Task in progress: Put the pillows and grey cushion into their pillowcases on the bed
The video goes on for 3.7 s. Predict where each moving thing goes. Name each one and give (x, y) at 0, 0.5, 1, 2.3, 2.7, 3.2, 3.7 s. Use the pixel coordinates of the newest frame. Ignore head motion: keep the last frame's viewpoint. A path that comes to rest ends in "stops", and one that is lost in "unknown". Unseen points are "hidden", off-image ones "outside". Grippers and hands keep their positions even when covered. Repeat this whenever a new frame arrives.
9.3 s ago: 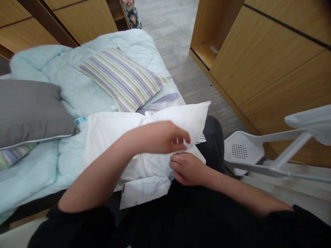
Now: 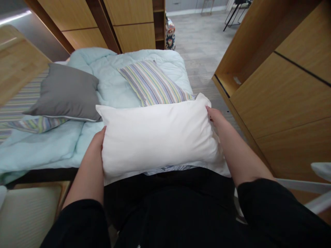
white pillowcase: hidden hidden (152, 134) (64, 67) (91, 72) stops
purple patterned pillowcase: (173, 168) (173, 168) (173, 168) (173, 168) (160, 145) (162, 146) (159, 136)

